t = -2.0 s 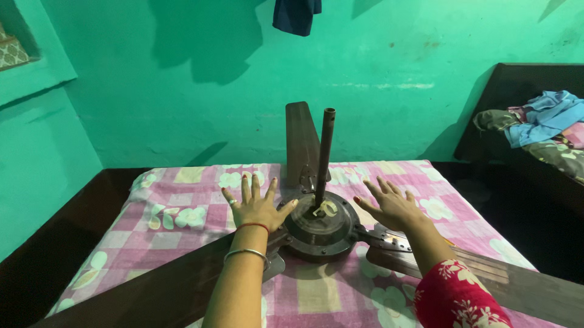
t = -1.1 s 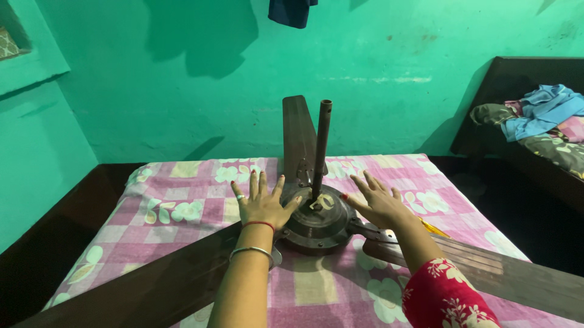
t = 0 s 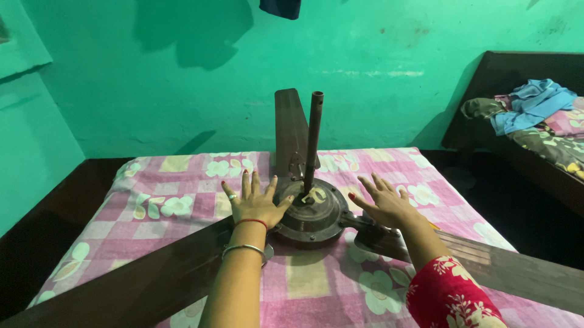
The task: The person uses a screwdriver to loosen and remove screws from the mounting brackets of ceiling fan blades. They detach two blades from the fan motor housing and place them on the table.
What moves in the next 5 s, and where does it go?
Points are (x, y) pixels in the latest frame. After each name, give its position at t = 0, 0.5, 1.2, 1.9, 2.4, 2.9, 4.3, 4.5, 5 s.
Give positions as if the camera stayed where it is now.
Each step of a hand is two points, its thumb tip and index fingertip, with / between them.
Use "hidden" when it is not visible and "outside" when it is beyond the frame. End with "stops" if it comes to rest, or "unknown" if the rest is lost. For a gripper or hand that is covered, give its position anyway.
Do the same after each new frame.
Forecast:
yellow-handled screwdriver: (433, 226) (433, 226) (433, 226) (433, 226) (433, 226) (433, 226) (433, 226) (433, 226) (398, 212)
left hand: (290, 198)/(274, 175) (252, 219)/(233, 197) (253, 208)/(235, 190) (317, 193)/(296, 171) (318, 198)/(295, 175) (325, 199)/(299, 170) (298, 200)/(275, 182) (300, 206)/(274, 189) (318, 196)/(304, 177)
right hand: (352, 198)/(361, 177) (318, 196)/(330, 167) (373, 202)/(383, 185) (425, 223)/(427, 215) (419, 227)/(423, 213) (387, 186)/(404, 183) (344, 202)/(358, 181) (350, 202)/(359, 192) (416, 224)/(421, 213)

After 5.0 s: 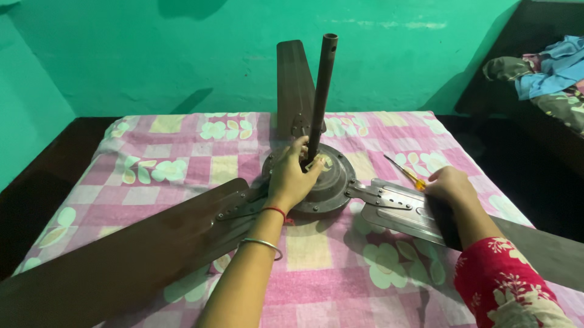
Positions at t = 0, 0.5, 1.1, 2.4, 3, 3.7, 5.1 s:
yellow-handled screwdriver: (413, 179) (402, 151) (390, 138) (360, 133) (380, 128) (389, 123) (392, 117)
left hand: (322, 160)/(308, 139) (320, 166)/(309, 149) (316, 166)/(307, 146) (356, 147)/(340, 90) (364, 138)/(369, 81) (373, 133)/(373, 78) (390, 115)/(396, 68)
right hand: (425, 192)/(431, 181) (407, 162)/(409, 163) (399, 148)/(408, 135) (368, 185)/(370, 170) (357, 224)/(362, 175) (357, 225)/(361, 179) (370, 233)/(362, 177)

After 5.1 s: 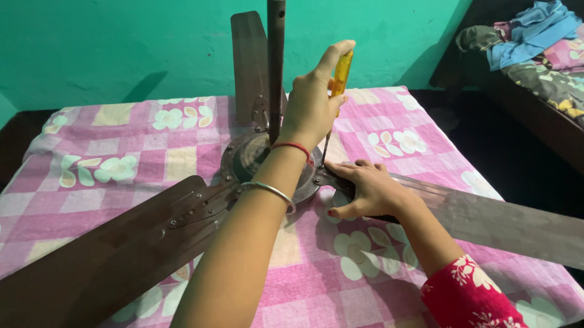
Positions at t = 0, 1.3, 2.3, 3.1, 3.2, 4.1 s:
yellow-handled screwdriver: (336, 96) (352, 97) (349, 94) (337, 98) (333, 96) (338, 100)
left hand: (349, 93)/(351, 40) (360, 99)/(369, 54) (353, 93)/(368, 45) (349, 83)/(354, 46) (349, 83)/(353, 47) (350, 97)/(352, 47)

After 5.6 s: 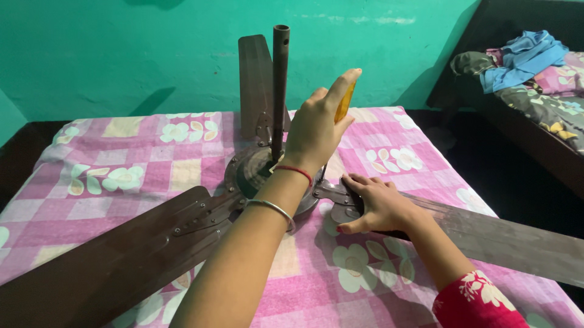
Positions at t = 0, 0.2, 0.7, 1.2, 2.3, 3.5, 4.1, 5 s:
left hand: (352, 117)/(357, 68) (343, 107)/(353, 60) (348, 112)/(350, 68) (343, 113)/(346, 61) (345, 117)/(354, 70) (353, 109)/(363, 69) (343, 107)/(361, 65) (351, 109)/(359, 64)

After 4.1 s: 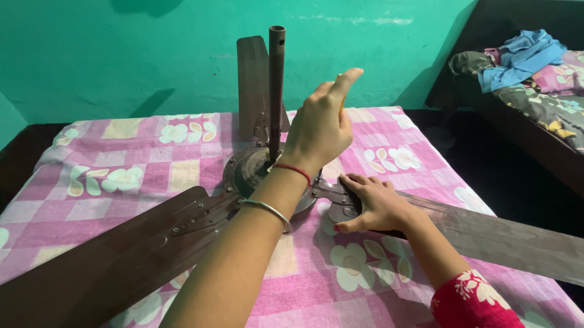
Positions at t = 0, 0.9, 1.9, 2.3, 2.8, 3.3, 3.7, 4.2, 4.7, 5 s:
left hand: (341, 107)/(359, 65) (349, 109)/(357, 64) (347, 113)/(351, 65) (348, 110)/(346, 57) (354, 112)/(364, 68) (347, 111)/(365, 67) (342, 112)/(346, 63) (346, 116)/(352, 67) (339, 111)/(350, 62) (345, 115)/(350, 69)

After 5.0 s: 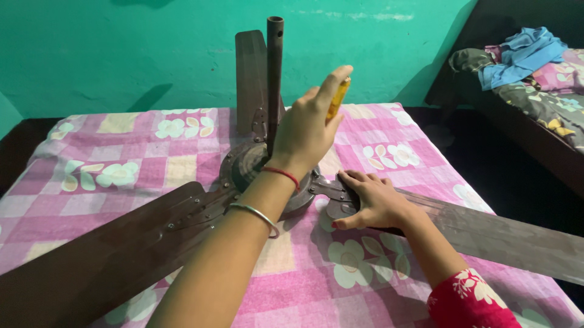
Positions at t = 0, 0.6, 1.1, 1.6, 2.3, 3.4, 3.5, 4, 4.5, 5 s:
yellow-handled screwdriver: (329, 117) (330, 158) (275, 237) (279, 232) stops
small metal screw: hidden hidden hidden hidden hidden (122, 142) (114, 147) (112, 152) (110, 158) (108, 167)
left hand: (343, 111)/(349, 63) (338, 160)/(333, 153) (301, 247)/(303, 239) (339, 165)/(339, 166) (333, 172)/(334, 161) (139, 146)/(139, 142) (127, 153)/(128, 148) (149, 163)/(157, 158) (166, 169)/(167, 160) (239, 152)/(240, 142)
right hand: (340, 231)/(343, 172) (340, 233)/(344, 173) (340, 233)/(343, 173) (342, 232)/(345, 174) (345, 233)/(347, 171) (229, 191)/(233, 155) (204, 188)/(206, 155) (163, 183)/(178, 178) (165, 175)/(168, 162) (266, 161)/(259, 139)

